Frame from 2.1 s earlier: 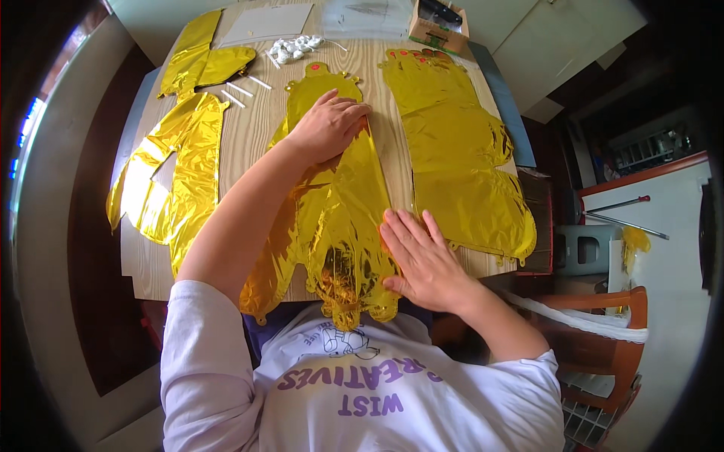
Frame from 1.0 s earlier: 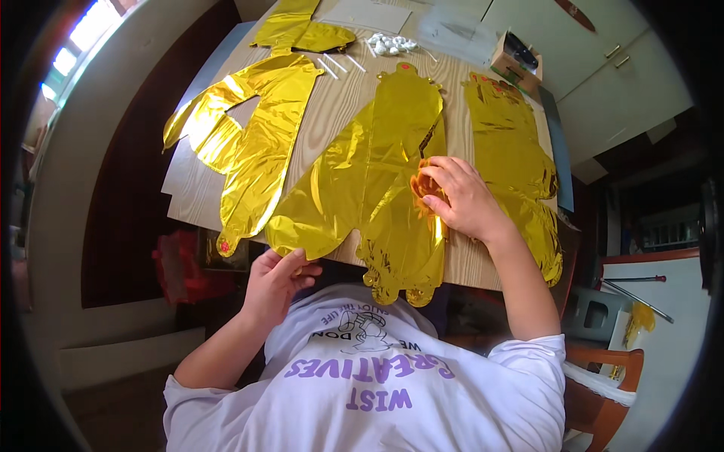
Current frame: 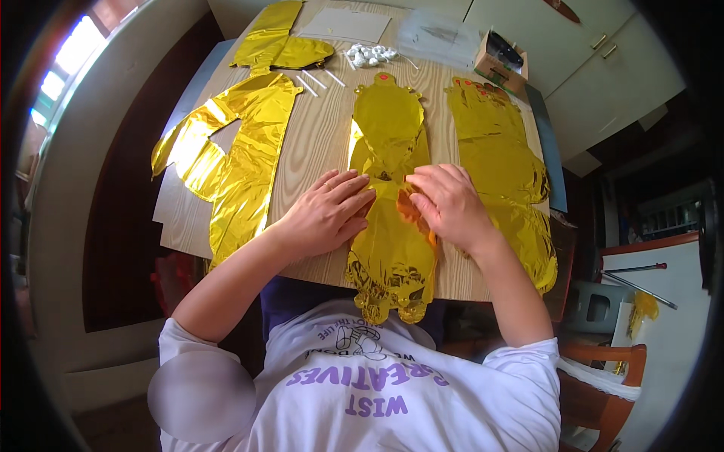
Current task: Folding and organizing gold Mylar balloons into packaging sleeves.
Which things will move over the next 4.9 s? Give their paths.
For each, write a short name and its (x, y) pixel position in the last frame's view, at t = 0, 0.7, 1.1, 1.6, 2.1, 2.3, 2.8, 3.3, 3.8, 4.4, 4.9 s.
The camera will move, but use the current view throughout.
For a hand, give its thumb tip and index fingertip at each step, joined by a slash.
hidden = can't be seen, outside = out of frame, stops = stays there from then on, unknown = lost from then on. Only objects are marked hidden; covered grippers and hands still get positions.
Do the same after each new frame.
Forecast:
folded gold foil balloon: (390, 194) (394, 193) (389, 196) (392, 192) (395, 193) (397, 187) (412, 195) stops
FALL printed packaging card: (346, 25) (346, 25) (346, 25) (346, 25) (346, 25) (346, 25) (346, 25) (340, 24) (342, 24) (334, 10) (378, 99)
left hand: (362, 220)/(373, 189) (356, 156)/(356, 140) (352, 150)/(354, 132) (355, 146)/(355, 129) (363, 155)/(359, 127) (378, 200)/(370, 149) (385, 211)/(370, 161) (385, 213)/(370, 168) (387, 212)/(372, 166) (387, 208)/(371, 158) (303, 128)/(308, 123)
right hand: (412, 201)/(410, 183) (360, 265)/(354, 241) (352, 276)/(352, 241) (343, 288)/(347, 248) (345, 288)/(347, 251) (353, 263)/(355, 239) (371, 39)/(375, 29) (376, 45)/(372, 42) (376, 41)/(375, 43) (367, 10)/(370, 7) (358, 166)/(350, 162)

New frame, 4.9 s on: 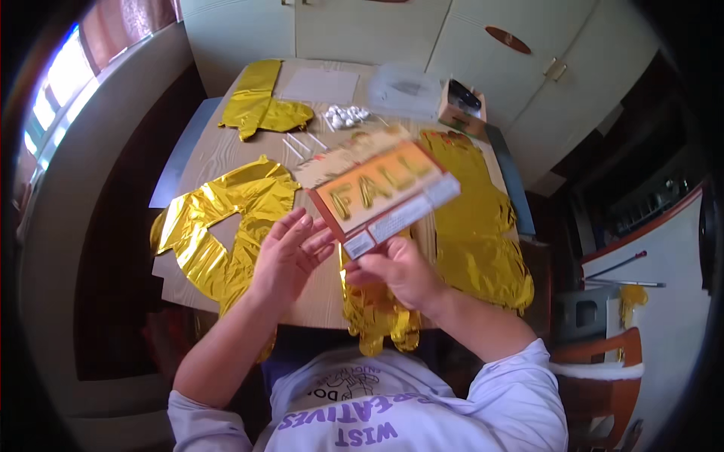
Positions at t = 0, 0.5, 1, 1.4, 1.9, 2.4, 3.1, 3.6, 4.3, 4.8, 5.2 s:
folded gold foil balloon: (379, 294) (379, 294) (379, 294) (379, 294) (379, 294) (379, 294) (379, 294) (357, 346) (348, 295) (359, 305) (397, 243)
FALL printed packaging card: (377, 190) (417, 245) (394, 243) (398, 269) (380, 271) (363, 270) (346, 285) (347, 292) (347, 289) (358, 296) (441, 241)
gold letter A balloon: (232, 232) (228, 239) (225, 210) (231, 217) stops
left hand: (305, 218)/(305, 211) (258, 259)/(244, 227) (252, 220)/(241, 191) (347, 360)/(349, 322) (324, 346)/(324, 337) (324, 342)/(333, 327) (322, 342)/(328, 329) (316, 348)/(323, 334) (331, 350)/(349, 333) (321, 347)/(332, 327) (353, 344)/(355, 320)
right hand: (362, 252)/(353, 249) (424, 259)/(429, 238) (405, 277)/(395, 244) (439, 343)/(424, 304) (431, 303)/(421, 289) (420, 317)/(404, 302) (411, 338)/(391, 315) (398, 334)/(390, 320) (390, 321)/(403, 290) (351, 352)/(354, 338) (459, 274)/(457, 274)

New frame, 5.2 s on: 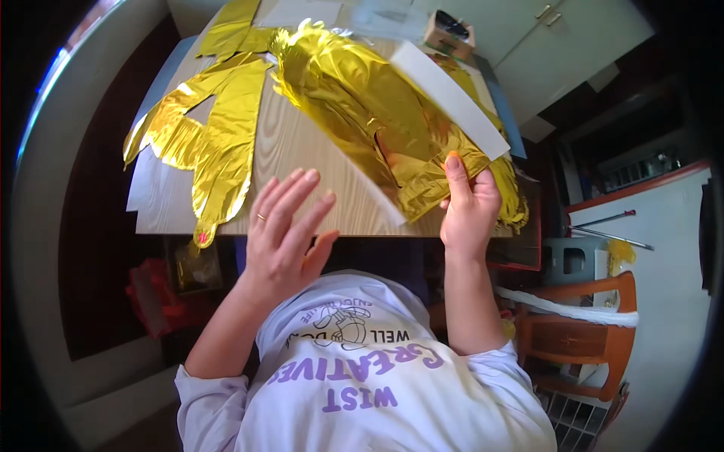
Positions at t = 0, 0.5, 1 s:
folded gold foil balloon: (379, 124) (352, 177) (350, 179)
FALL printed packaging card: (424, 113) (363, 192) (349, 190)
left hand: (333, 232)/(333, 198) (349, 272)/(348, 229) (346, 275)/(349, 233)
right hand: (447, 158)/(444, 162) (410, 222)/(400, 226) (407, 247)/(408, 211)

